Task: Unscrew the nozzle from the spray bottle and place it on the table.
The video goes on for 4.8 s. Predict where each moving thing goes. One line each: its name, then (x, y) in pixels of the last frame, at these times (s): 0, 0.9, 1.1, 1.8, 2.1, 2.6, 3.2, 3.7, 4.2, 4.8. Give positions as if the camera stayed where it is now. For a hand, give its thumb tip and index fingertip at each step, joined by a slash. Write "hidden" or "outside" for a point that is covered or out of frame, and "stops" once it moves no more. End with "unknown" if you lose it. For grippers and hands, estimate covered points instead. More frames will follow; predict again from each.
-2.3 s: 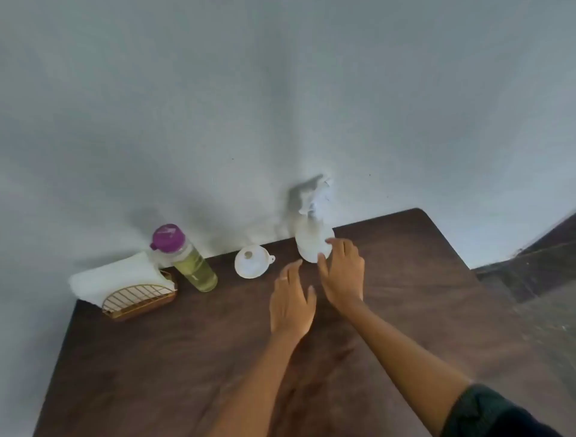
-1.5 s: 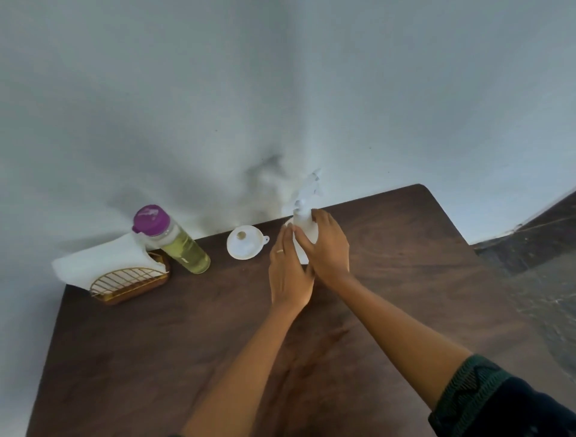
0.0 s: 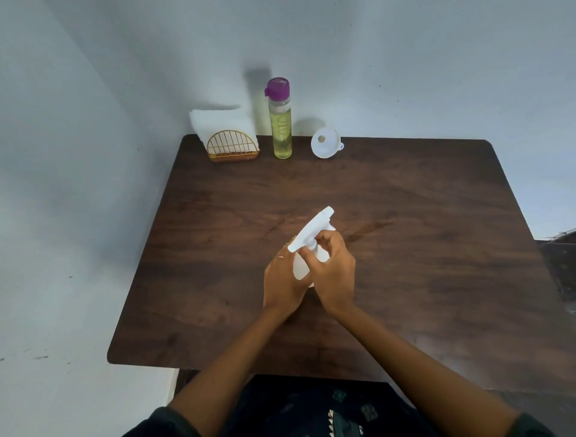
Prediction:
white spray nozzle with tube: (312, 229) (306, 227) (305, 227) (306, 227) (307, 226) (309, 225) (309, 178) (364, 107) (424, 103) (357, 235)
right hand: (300, 247)/(313, 235) (287, 252)/(311, 216) (296, 246)/(316, 216) (292, 250)/(315, 214) (290, 253)/(312, 216) (297, 246)/(313, 228) (299, 205)/(314, 186) (343, 134)/(365, 122) (422, 117)/(421, 117) (366, 242)/(363, 242)

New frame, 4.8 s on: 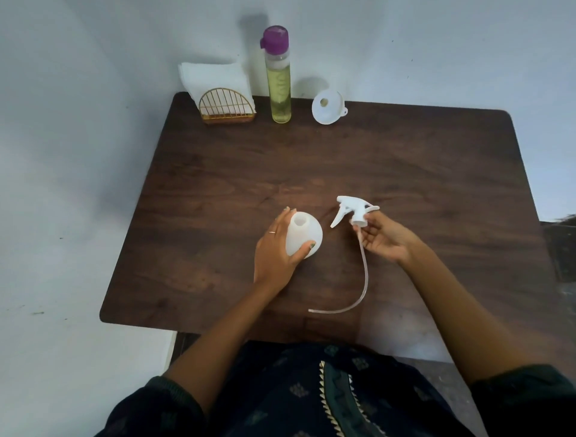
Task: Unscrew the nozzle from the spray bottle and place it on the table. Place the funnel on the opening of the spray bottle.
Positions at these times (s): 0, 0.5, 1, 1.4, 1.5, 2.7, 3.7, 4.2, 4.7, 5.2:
white spray bottle body: (303, 235) (303, 235) (300, 234) (300, 234) (300, 234) (300, 234) (304, 243) (304, 243) (303, 248) (296, 234)
white plastic funnel: (328, 106) (328, 106) (328, 106) (328, 106) (328, 106) (325, 115) (305, 203) (298, 210) stops
left hand: (311, 239)/(290, 209) (312, 238)/(292, 208) (280, 200)/(273, 184) (308, 118)/(311, 105) (318, 118)/(312, 104) (313, 130)/(302, 102) (303, 224)/(292, 210) (299, 227)/(287, 214) (309, 238)/(288, 210) (257, 208)/(252, 179)
right hand: (362, 217)/(358, 217) (343, 222)/(348, 225) (380, 191)/(376, 195) (363, 110)/(357, 106) (351, 107)/(352, 100) (353, 105)/(350, 88) (329, 183)/(324, 170) (323, 192)/(318, 181) (331, 182)/(322, 185) (343, 144)/(334, 140)

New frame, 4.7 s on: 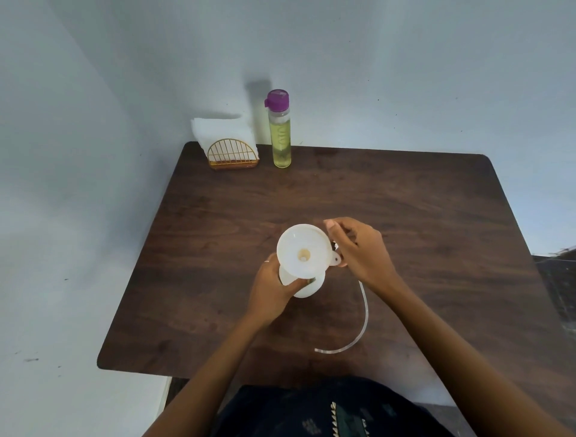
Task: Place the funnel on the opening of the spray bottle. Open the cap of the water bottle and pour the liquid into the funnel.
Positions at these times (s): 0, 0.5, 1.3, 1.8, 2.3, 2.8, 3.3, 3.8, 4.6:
clear water bottle: (281, 139) (281, 139) (280, 134) (283, 132) (302, 82) (325, 81) (331, 96) (330, 104) (335, 122)
purple bottle cap: (277, 100) (277, 100) (277, 101) (279, 85) outside outside outside outside outside
left hand: (312, 274)/(291, 248) (261, 246)/(256, 219) (296, 141)/(282, 131) (300, 132)/(284, 134) (324, 78)/(305, 76) (351, 86)/(332, 77) (361, 96)/(342, 83) (360, 105)/(340, 90) (363, 128)/(342, 104)
right hand: (331, 222)/(323, 224) (340, 187)/(331, 184) (269, 124)/(280, 94) (268, 112)/(280, 80) outside outside outside outside (385, 41)/(331, 17)

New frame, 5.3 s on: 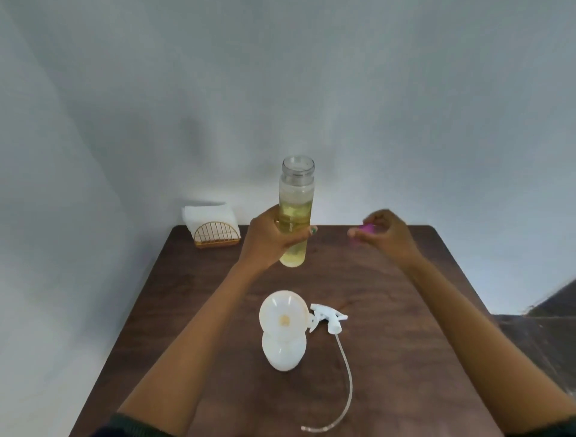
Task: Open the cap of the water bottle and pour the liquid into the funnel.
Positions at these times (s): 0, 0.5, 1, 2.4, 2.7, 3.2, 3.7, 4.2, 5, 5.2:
clear water bottle: (295, 214) (295, 218) (298, 217) (324, 252) (326, 278) (325, 293) (331, 290) (331, 288) stops
purple bottle cap: (364, 232) (358, 343) (361, 350) stops
left hand: (314, 228)/(300, 219) (314, 234)/(300, 226) (317, 232)/(303, 226) (277, 279)/(282, 277) (268, 292)/(271, 312) (268, 291)/(258, 316) (269, 290)/(270, 308) stops
right hand: (349, 233)/(364, 224) (347, 355)/(362, 348) (356, 330)/(363, 325) (304, 261)/(304, 247) (309, 294)/(307, 274) (308, 313)/(306, 290) (311, 314)/(307, 290) (313, 313)/(307, 290) (317, 309)/(308, 288) (317, 308)/(308, 287)

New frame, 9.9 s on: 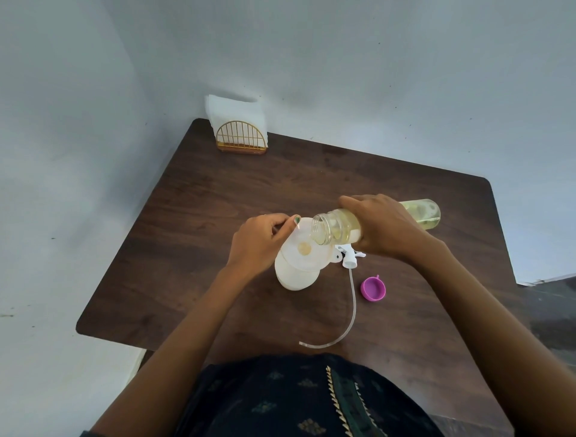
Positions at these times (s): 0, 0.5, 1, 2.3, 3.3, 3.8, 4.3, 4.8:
right hand: (351, 239)/(344, 217) (346, 241)/(340, 215) (347, 237)/(343, 215) (348, 234)/(345, 213) (347, 231)/(347, 211) stops

